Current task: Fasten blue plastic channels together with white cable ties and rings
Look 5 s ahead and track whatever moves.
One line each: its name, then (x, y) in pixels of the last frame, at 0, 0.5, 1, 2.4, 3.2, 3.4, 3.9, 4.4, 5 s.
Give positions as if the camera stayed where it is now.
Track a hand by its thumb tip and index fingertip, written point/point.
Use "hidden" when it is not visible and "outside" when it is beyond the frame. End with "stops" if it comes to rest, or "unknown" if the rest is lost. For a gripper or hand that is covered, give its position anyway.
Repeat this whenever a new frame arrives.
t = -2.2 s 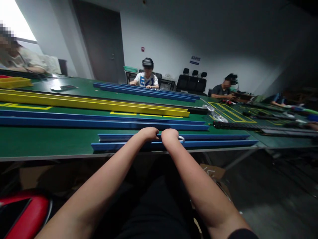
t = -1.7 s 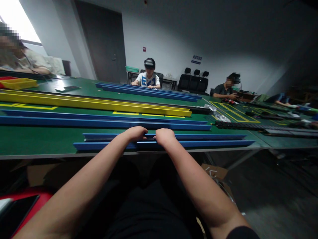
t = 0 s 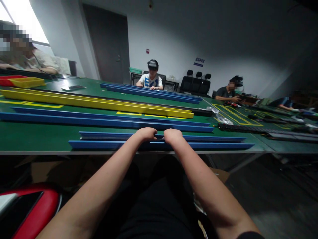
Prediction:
long blue plastic channel: (162, 143) (162, 143) (162, 143) (149, 142) (148, 143) (143, 143) (143, 143) (130, 142) (129, 142)
small white-handled scissors: (184, 138) (187, 138) (186, 138) (184, 138) (182, 138) (182, 139) (172, 139) (161, 139) (180, 138)
left hand: (156, 140)/(155, 137) (156, 140)/(155, 137) (158, 139)/(157, 137) (149, 139)/(150, 137) (162, 140)/(162, 138) (164, 140)/(163, 138) (164, 140)/(162, 138) (148, 139)/(147, 137) (147, 138)/(148, 136)
right hand: (165, 139)/(166, 136) (172, 138)/(171, 136) (168, 139)/(170, 136) (168, 138)/(168, 137) (167, 137)/(166, 136) (166, 137)/(165, 137) (168, 139)/(168, 138) (162, 139)/(165, 137) (166, 136)/(164, 136)

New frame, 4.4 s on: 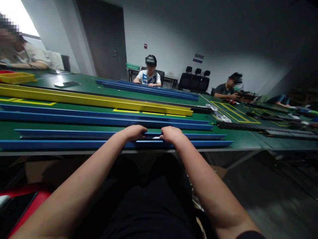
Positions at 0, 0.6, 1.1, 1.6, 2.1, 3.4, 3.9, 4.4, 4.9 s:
long blue plastic channel: (127, 141) (126, 142) (125, 141) (121, 141) (121, 141) (105, 141) stops
small white-handled scissors: (159, 137) (179, 136) stops
left hand: (146, 138)/(145, 136) (145, 137)/(145, 135) (146, 138)/(144, 137) (156, 138)/(154, 136) (154, 138)/(152, 136) (142, 137)/(141, 134) (142, 137)/(141, 134) (142, 137)/(141, 134) (148, 138)/(147, 133)

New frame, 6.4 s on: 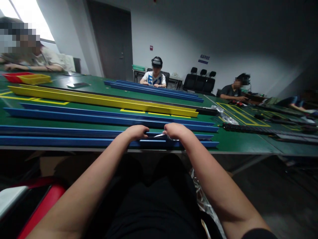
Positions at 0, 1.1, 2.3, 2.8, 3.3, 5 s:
small white-handled scissors: (162, 135) (183, 136) stops
left hand: (147, 137)/(147, 134) (147, 137)/(147, 134) (147, 137)/(147, 134) (148, 137)/(148, 133) (153, 138)/(153, 135) (152, 137)/(152, 134)
right hand: (162, 134)/(165, 133) (168, 136)/(167, 136) (168, 136)/(167, 136) (169, 135)/(167, 136) (167, 137)/(167, 135) (166, 138)/(168, 134)

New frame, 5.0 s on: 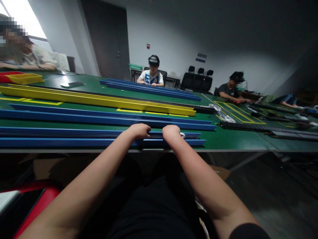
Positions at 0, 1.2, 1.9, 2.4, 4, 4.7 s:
long blue plastic channel: (99, 139) (94, 140) (94, 140) (98, 140) (92, 140) (89, 139)
small white-handled scissors: (182, 135) (158, 137) (183, 136) (183, 137) hidden hidden
left hand: (150, 137)/(149, 133) (146, 137)/(145, 136) (149, 138)/(148, 135) (163, 138)/(162, 137) (163, 138)/(161, 135) (155, 138)/(155, 137)

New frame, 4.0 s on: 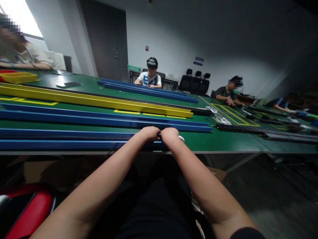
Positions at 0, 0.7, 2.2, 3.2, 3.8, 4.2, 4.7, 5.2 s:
long blue plastic channel: (87, 141) (85, 141) (80, 141) (79, 140) (78, 140) (80, 140) stops
small white-handled scissors: hidden hidden (166, 137) (167, 138) (168, 138) (171, 136) (174, 133) (174, 134)
left hand: (160, 140)/(159, 137) (152, 140)/(152, 138) (154, 140)/(154, 137) (158, 140)/(157, 138) stops

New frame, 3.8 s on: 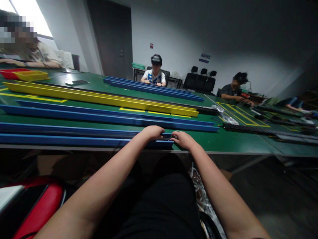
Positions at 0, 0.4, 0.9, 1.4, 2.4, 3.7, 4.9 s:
long blue plastic channel: (87, 137) (88, 137) (89, 137) (90, 138) (93, 137) (91, 138) (88, 137)
small white-handled scissors: (173, 137) (176, 135) (180, 132) (179, 133) (181, 134) (183, 132) (182, 131)
right hand: (171, 140)/(172, 138) (172, 138)/(172, 137) (179, 134)/(179, 134) (180, 134)/(180, 135) (180, 134)/(181, 135) (182, 134)/(182, 129) (182, 133)/(182, 131)

